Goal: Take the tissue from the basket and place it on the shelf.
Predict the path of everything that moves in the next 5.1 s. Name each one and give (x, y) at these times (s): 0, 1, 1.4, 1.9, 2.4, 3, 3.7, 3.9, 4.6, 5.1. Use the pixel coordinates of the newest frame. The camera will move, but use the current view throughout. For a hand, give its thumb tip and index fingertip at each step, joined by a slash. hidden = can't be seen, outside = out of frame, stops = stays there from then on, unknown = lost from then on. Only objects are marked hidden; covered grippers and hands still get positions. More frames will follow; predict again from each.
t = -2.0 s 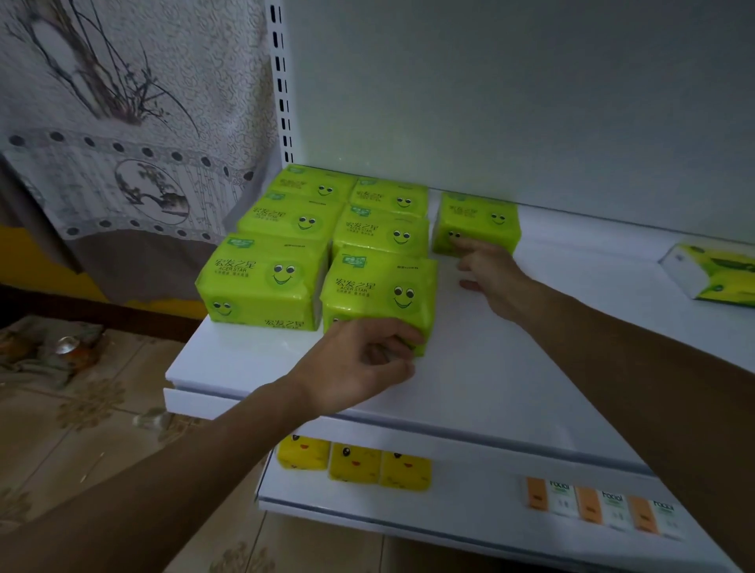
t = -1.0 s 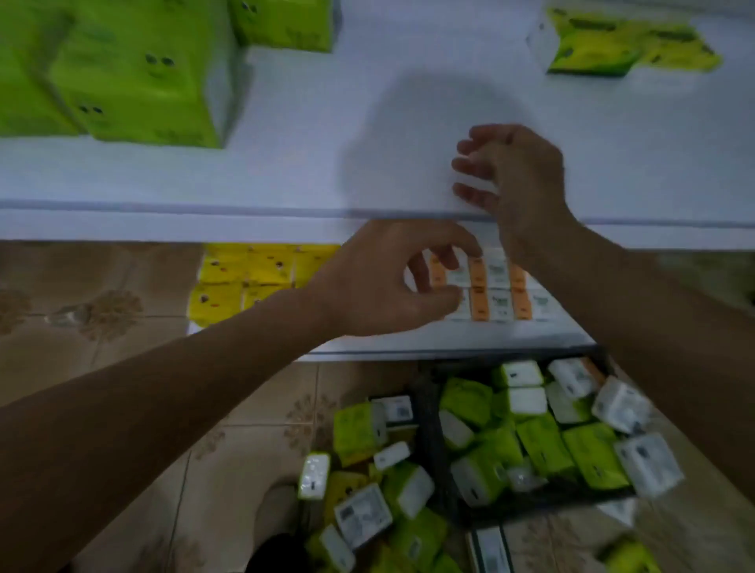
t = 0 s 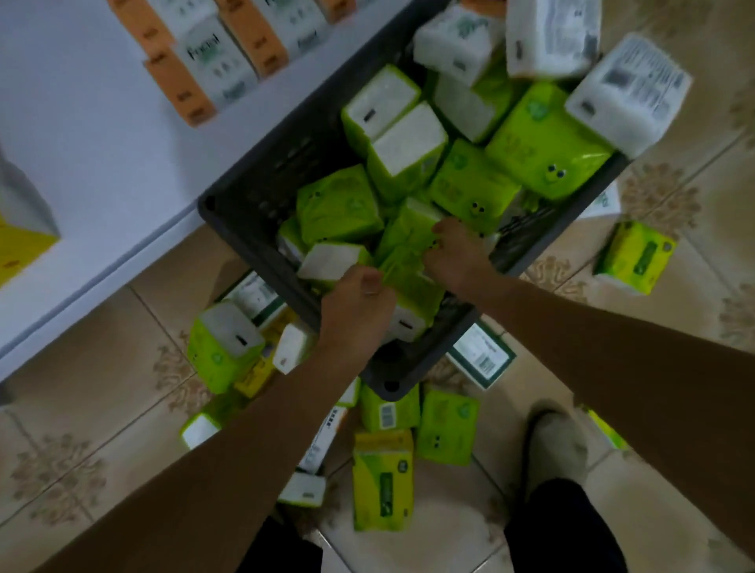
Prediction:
green smiley tissue pack: (408, 295) (390, 117) hidden hidden hidden hidden hidden hidden hidden hidden
left hand: (384, 286)/(387, 283) (308, 55)/(252, 51) unknown
right hand: (427, 251)/(429, 234) (490, 8)/(428, 20) unknown

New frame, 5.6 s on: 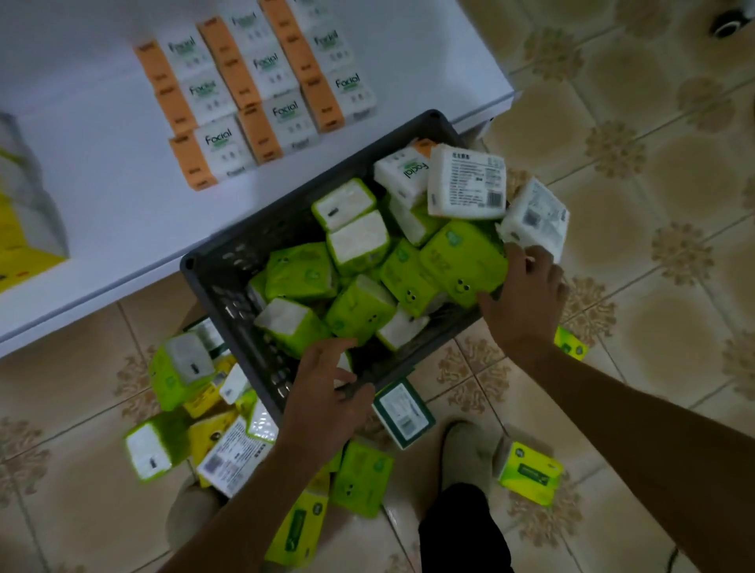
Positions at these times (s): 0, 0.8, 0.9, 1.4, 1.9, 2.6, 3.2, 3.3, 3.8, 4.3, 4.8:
white and orange Facial tissue pack: (466, 182) (453, 167) (448, 180) (409, 226) (306, 168) (208, 99) (173, 57) (172, 54) (161, 45) stops
white tissue pack with barcode: (534, 220) (526, 299) stops
left hand: (366, 375)/(362, 340) (401, 294)/(394, 262) (409, 292)/(397, 256) (400, 272)/(344, 206) (296, 194)/(260, 174) (232, 167)/(194, 153) (220, 166)/(196, 168) (217, 165)/(193, 166) (215, 161)/(192, 161) (223, 169)/(206, 160) (329, 200)/(329, 186)
right hand: (481, 292)/(512, 252) (451, 198)/(464, 165) (448, 199)/(456, 173) (419, 214)/(409, 231) (334, 162)/(351, 128) (235, 113)/(228, 71) (199, 72)/(192, 33) (196, 69)/(190, 30) (202, 63)/(204, 27) (265, 70)/(262, 49) (419, 144)/(425, 147)

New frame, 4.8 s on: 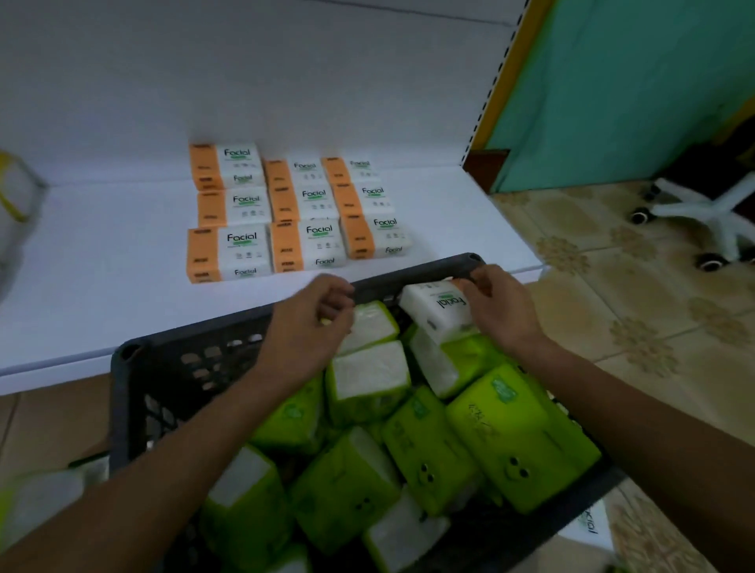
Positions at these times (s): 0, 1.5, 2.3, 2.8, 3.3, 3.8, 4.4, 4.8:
green smiley tissue pack: (368, 380) (368, 380) (368, 380) (368, 380) (360, 388) (170, 111) hidden hidden
white and orange Facial tissue pack: (439, 308) (250, 201) (237, 195) stops
left hand: (346, 312)/(353, 293) (261, 271)/(241, 261) (264, 284)/(241, 270) (260, 296)/(243, 276) (283, 329)/(266, 293) (49, 136)/(57, 74) unknown
right hand: (463, 277)/(466, 284) (259, 210)/(271, 179) (274, 213)/(267, 172) (365, 218)/(365, 200) (365, 402)/(342, 344) (247, 172)/outside unknown

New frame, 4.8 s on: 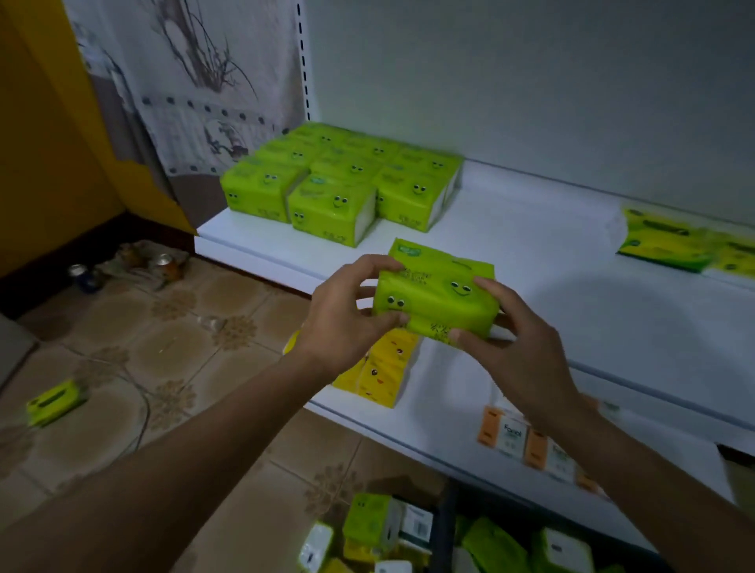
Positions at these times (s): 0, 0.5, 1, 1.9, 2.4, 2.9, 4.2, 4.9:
green smiley tissue pack: (435, 293) (399, 233) (391, 222) hidden hidden hidden (389, 222) (389, 222)
green smiley tissue pack: outside outside outside outside outside outside (516, 284) (485, 225)
left hand: (407, 318)/(404, 268) (347, 278)/(342, 253) (347, 277)/(346, 254) outside/(567, 560) outside outside (500, 306)/(480, 266) (437, 281)/(426, 278)
right hand: (448, 333)/(468, 277) (399, 263)/(425, 225) (391, 246)/(422, 213) (692, 536)/(714, 514) outside outside (542, 322)/(590, 262) (489, 245)/(519, 211)

